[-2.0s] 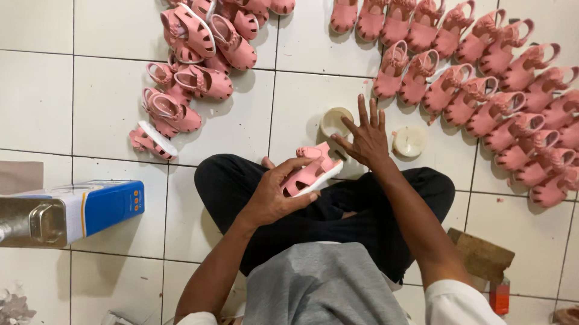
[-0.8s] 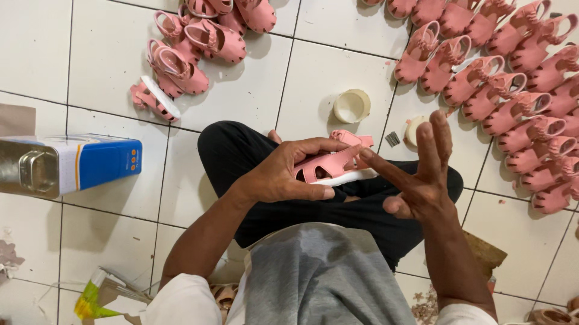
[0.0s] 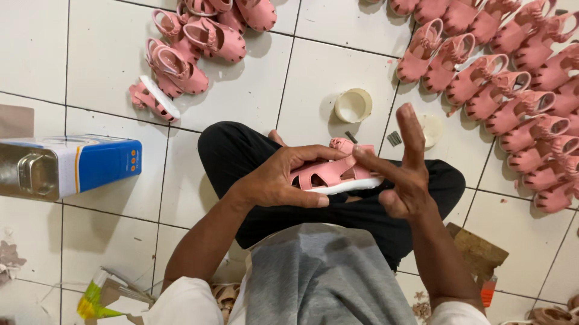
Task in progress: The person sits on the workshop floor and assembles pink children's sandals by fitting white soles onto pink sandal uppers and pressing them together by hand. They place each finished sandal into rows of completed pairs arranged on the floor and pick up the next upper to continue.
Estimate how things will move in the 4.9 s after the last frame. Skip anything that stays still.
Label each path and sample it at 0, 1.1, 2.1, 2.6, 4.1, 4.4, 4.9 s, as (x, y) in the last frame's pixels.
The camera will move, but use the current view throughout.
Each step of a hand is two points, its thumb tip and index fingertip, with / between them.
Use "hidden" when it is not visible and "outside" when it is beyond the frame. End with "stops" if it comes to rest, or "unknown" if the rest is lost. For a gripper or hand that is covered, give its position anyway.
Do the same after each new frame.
pink sandal with white sole: (335, 169) (334, 171) (298, 117) (296, 105) (301, 118) (299, 121) (303, 118)
left hand: (324, 202)/(344, 158) (320, 192)/(328, 148) (278, 93)/(291, 82) (272, 78)/(289, 74) (284, 100)/(289, 81) (280, 101)/(290, 87) (284, 99)/(293, 86)
right hand: (385, 197)/(361, 152) (373, 161)/(384, 124) (337, 128)/(349, 107) (339, 125)/(351, 114) (355, 155)/(352, 139) (336, 125)/(348, 110) (349, 167)/(341, 151)

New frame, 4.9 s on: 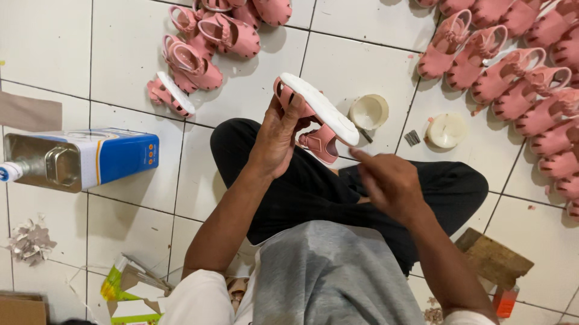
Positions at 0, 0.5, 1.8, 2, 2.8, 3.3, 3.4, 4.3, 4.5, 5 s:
pink sandal with white sole: (316, 117) (327, 122) (315, 120) (313, 120) (335, 118) (337, 125) (341, 128) (353, 165) (343, 165) (329, 71)
left hand: (296, 98)/(306, 84) (310, 103)/(312, 84) (295, 102)/(307, 87) (292, 99)/(305, 89) (322, 95)/(324, 78) (316, 100)/(325, 99) (316, 105)/(325, 105) (319, 145)/(329, 130) (322, 126)/(348, 142) (307, 75)/(328, 81)
right hand: (363, 168)/(354, 151) (355, 162)/(347, 153) (359, 127)/(363, 117) (349, 127)/(363, 107) (355, 153)/(351, 145) (346, 160)/(359, 143) (351, 152)/(364, 139) (379, 145)/(385, 100) (366, 132)/(381, 87) (324, 117)/(335, 81)

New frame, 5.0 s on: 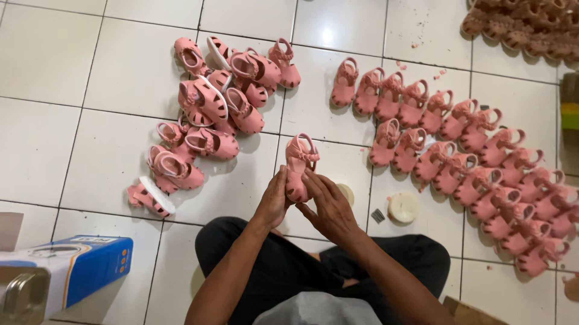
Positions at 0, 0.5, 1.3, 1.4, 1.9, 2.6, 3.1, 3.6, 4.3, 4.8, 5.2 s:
pink sandal with white sole: (299, 168) (317, 98) (318, 90) stops
pink sandal with white sole: (284, 64) (284, 64) (289, 96) (291, 118) (336, 158) (394, 171) (392, 166) (388, 170) (354, 202) (338, 225) (342, 227)
left hand: (279, 168)/(297, 171) (284, 166)/(302, 170) (290, 167)/(303, 173) (288, 164)/(297, 169) (254, 249)/(271, 225) outside outside outside (314, 195)/(328, 175) (318, 203)/(301, 170) (337, 235)/(331, 188)
right hand: (298, 203)/(305, 175) (316, 126)/(319, 101) (301, 123)/(300, 85) (305, 148)/(308, 108) (333, 190)/(373, 148) (375, 192)/(444, 159) (377, 193)/(445, 165) (371, 197)/(436, 165) (349, 237)/(409, 183) (339, 204)/(351, 184) (337, 201)/(357, 177)

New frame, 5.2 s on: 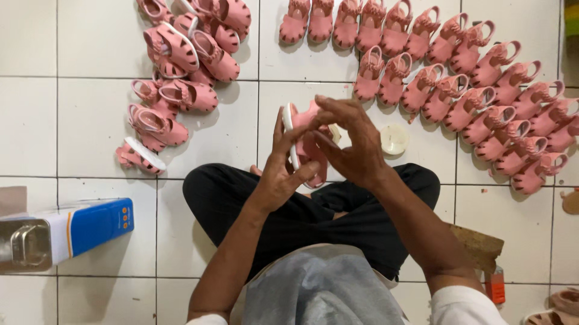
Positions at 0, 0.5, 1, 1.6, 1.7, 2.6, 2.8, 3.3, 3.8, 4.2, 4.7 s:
pink sandal with white sole: (306, 143) (290, 138) (296, 140) (313, 165) (315, 166) (295, 166) (290, 166) (299, 168) (312, 165) (311, 184) (293, 140)
left hand: (318, 168)/(307, 122) (297, 156)/(289, 122) (305, 163)/(298, 118) (320, 194)/(321, 140) (322, 197)/(323, 141) (302, 190)/(301, 146) (296, 189)/(293, 148) (305, 191)/(305, 147) (313, 174)/(300, 124) (278, 151)/(301, 132) (293, 163)/(271, 121)
right hand: (312, 131)/(322, 95) (313, 148)/(320, 127) (330, 147)/(333, 144) (353, 151)/(330, 142) (350, 153)/(331, 144) (332, 157)/(333, 141) (331, 154)/(335, 151) (340, 179)/(325, 147) (322, 166)/(343, 130) (341, 148)/(344, 109) (331, 144)/(334, 122)

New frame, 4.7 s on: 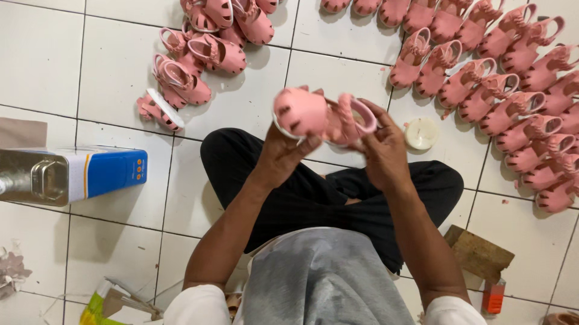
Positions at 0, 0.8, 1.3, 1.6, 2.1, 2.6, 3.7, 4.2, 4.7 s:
pink sandal with white sole: (321, 116) (258, 78) (264, 79) (275, 74) (279, 76) (293, 87) (303, 101) (305, 106) (332, 168)
left hand: (320, 140)/(303, 93) (231, 80)/(250, 74) (250, 95)/(253, 78) (259, 83)/(267, 79) (268, 80)/(268, 75) (286, 93)/(281, 79) (289, 110)/(281, 92) (286, 119)/(285, 87) (312, 158)/(322, 129)
right hand: (359, 128)/(366, 104) (315, 268)/(310, 207) (355, 133)/(362, 108) (335, 135)/(345, 120) (343, 139)/(356, 134) (337, 142)/(322, 120) (329, 151)/(322, 131) (341, 147)/(363, 122) (325, 165)/(327, 135)

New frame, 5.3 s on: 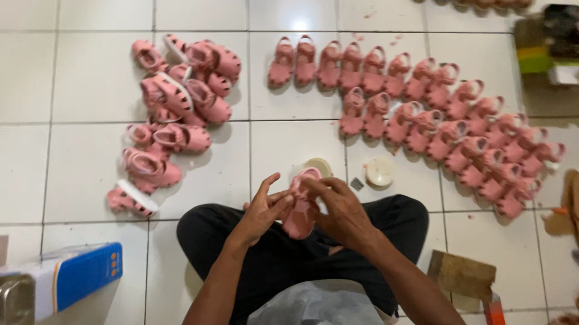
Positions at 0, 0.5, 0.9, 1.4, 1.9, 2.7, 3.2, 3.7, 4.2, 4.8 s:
pink sandal with white sole: (302, 203) (323, 137) (324, 120) (325, 116) stops
pink sandal with white sole: (215, 60) (215, 60) (215, 60) (215, 60) (201, 83) (249, 130) (269, 183) (293, 175) (274, 196) (275, 201)
left hand: (284, 198)/(279, 178) (257, 177)/(262, 171) (264, 180)/(269, 177) (279, 180)/(283, 178) (297, 186)/(300, 185) (238, 159)/(248, 144) (238, 160)/(266, 170) (313, 209)/(299, 170) (287, 214)/(277, 177) (278, 225)/(273, 182)
right hand: (312, 211)/(305, 183) (335, 141)/(337, 119) (333, 119)/(325, 105) (255, 69)/(272, 46) (203, 81)/(227, 56) (262, 139)/(280, 109) (293, 178)/(303, 131) (315, 164)/(322, 126) (319, 170)/(323, 152) (305, 184)/(319, 179)

